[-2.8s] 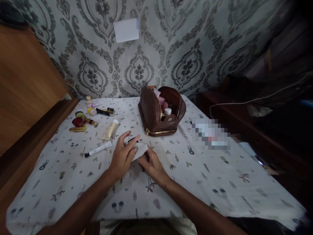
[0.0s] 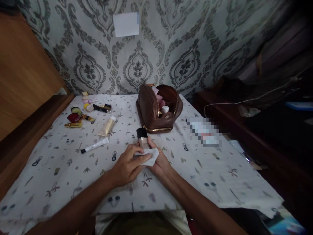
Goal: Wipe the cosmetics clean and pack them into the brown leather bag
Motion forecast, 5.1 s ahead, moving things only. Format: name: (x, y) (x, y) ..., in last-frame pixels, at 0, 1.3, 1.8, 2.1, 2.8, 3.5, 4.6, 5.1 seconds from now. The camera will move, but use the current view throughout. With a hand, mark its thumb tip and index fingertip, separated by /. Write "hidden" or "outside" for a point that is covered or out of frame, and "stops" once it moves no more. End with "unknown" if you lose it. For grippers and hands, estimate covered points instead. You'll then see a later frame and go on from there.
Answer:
white wipe: (151, 157) (150, 157) (147, 166) (154, 119) hidden hidden hidden hidden
foundation bottle with black cap: (143, 139) (143, 141) (162, 137) (200, 93) (184, 86) (175, 100) (173, 104) (174, 102)
left hand: (144, 164)/(153, 155) (142, 161)/(149, 156) (148, 156)/(151, 157) (158, 112)/(157, 119) (165, 111)/(172, 109) (160, 119)/(166, 120) (162, 120)/(167, 123) (163, 123)/(169, 121)
right hand: (145, 136)/(140, 142) (144, 137)/(141, 140) (164, 129)/(158, 131) (201, 89)/(197, 88) (179, 88)/(178, 80) (171, 101)/(172, 98) (174, 107)/(170, 104) (175, 105)/(171, 102)

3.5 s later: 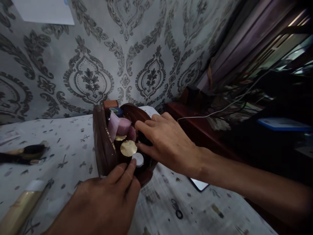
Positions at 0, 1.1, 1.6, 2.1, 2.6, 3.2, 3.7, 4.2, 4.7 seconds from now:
foundation bottle with black cap: (144, 138) (141, 143) (143, 140) hidden hidden hidden hidden hidden (137, 155)
pale yellow tube with white cap: (21, 209) (21, 209) (21, 209) (21, 209) (21, 209) (21, 209) (21, 209) (21, 209) (26, 199)
left hand: (120, 192)/(134, 181) (126, 192)/(137, 187) (128, 194)/(140, 182) (121, 201)/(143, 182) (120, 194)/(137, 193) outside outside outside (12, 231)/(15, 201)
right hand: (137, 140)/(138, 134) (144, 149)/(138, 141) (145, 144)/(138, 139) (149, 147)/(136, 145) (145, 164)/(141, 158) (144, 167)/(141, 155) (145, 163)/(131, 156) (139, 168)/(131, 166) outside

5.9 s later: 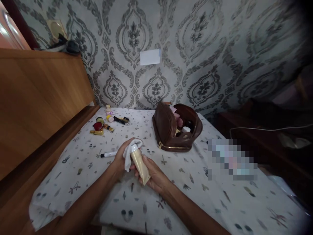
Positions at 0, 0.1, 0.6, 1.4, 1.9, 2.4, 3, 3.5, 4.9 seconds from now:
white wipe: (129, 151) (132, 150) (147, 156) (132, 144) (142, 151) (147, 155) (152, 164) (148, 158) (150, 164)
pale yellow tube with white cap: (140, 164) (141, 161) (152, 170) (143, 159) (149, 149) (154, 159) (155, 145) (159, 145) (153, 142)
left hand: (135, 138)/(140, 151) (131, 137)/(140, 147) (145, 150)/(144, 136) (133, 138)/(133, 142) (142, 151)/(148, 144) (144, 152)/(148, 142) (151, 156)/(151, 155) (152, 158)/(145, 164) (150, 152)/(149, 159)
right hand: (142, 154)/(134, 158) (144, 152)/(136, 155) (150, 147)/(146, 145) (145, 153)/(140, 155) (151, 148)/(149, 147) (151, 148)/(148, 145) (157, 145)/(156, 139) (158, 143)/(157, 141) (152, 146)/(146, 144)

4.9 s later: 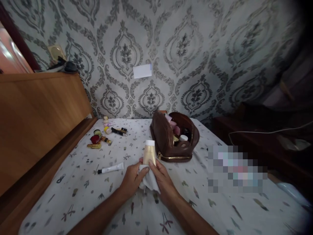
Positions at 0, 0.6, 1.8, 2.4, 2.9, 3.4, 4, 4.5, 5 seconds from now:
white wipe: (149, 180) (139, 163) hidden (190, 147) (179, 132) (168, 123) (170, 123) (169, 120) (167, 121)
pale yellow tube with white cap: (150, 155) (145, 161) (180, 160) (221, 146) (217, 123) (203, 106) (180, 105) (175, 106) hidden
left hand: (148, 166)/(147, 173) (132, 155)/(133, 150) unknown
right hand: (149, 160)/(143, 158) (143, 169)/(139, 162) (192, 162)/(177, 166) (228, 149)/(217, 151) (221, 123)/(214, 127) (211, 105)/(202, 110) (183, 104)/(183, 107) (178, 104)/(176, 108) (168, 116)/(167, 117)

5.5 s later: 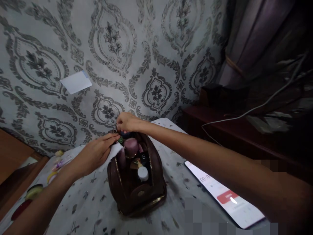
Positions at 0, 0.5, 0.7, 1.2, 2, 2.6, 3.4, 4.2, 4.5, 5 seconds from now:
white wipe: (115, 151) (98, 158) hidden hidden hidden (91, 225) (90, 228) (92, 227) (92, 227) (90, 231)
flat light pink cosmetic pack: (122, 157) (130, 158) (127, 157) (118, 152) (121, 151) (129, 155) (125, 158) (122, 152) (119, 152) (116, 150)
left hand: (110, 145)/(121, 137) (90, 152)/(98, 140) (84, 169)/(94, 158) (82, 184)/(92, 175) (84, 197)/(96, 189) (85, 206)/(98, 201) (86, 209)/(98, 203) (89, 206)/(101, 202) (88, 208)/(100, 203) (87, 210)/(99, 205)
right hand: (120, 129)/(119, 132) (118, 142)/(125, 144) (131, 164)/(131, 156) (118, 143)/(117, 146) (120, 147)/(122, 148) (123, 147)/(124, 145) (123, 155)/(118, 152) (122, 150)/(117, 141) (121, 148)/(119, 146) (117, 142)/(116, 144)

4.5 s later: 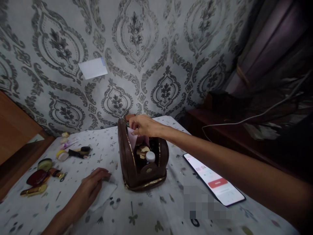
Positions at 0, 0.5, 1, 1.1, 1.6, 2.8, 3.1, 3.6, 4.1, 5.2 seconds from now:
white wipe: (104, 193) (103, 196) (101, 195) (100, 196) (99, 201) hidden hidden outside outside outside
small round jar with yellow lid: (63, 155) (63, 155) (63, 155) (63, 155) (63, 155) (65, 156) (66, 156) (106, 219) outside (101, 234)
left hand: (101, 179)/(110, 177) (100, 180)/(110, 179) (98, 183)/(108, 179) (96, 183)/(106, 179) (96, 206)/(104, 194) (64, 151)/(61, 151) (66, 160)/(64, 153) (101, 234)/(99, 223) (94, 228)/(105, 225) (87, 211)/(101, 228)
right hand: (134, 134)/(133, 131) (130, 129)/(130, 130) (130, 130)/(130, 129) (131, 130)/(130, 127) (129, 128)/(129, 128) unknown

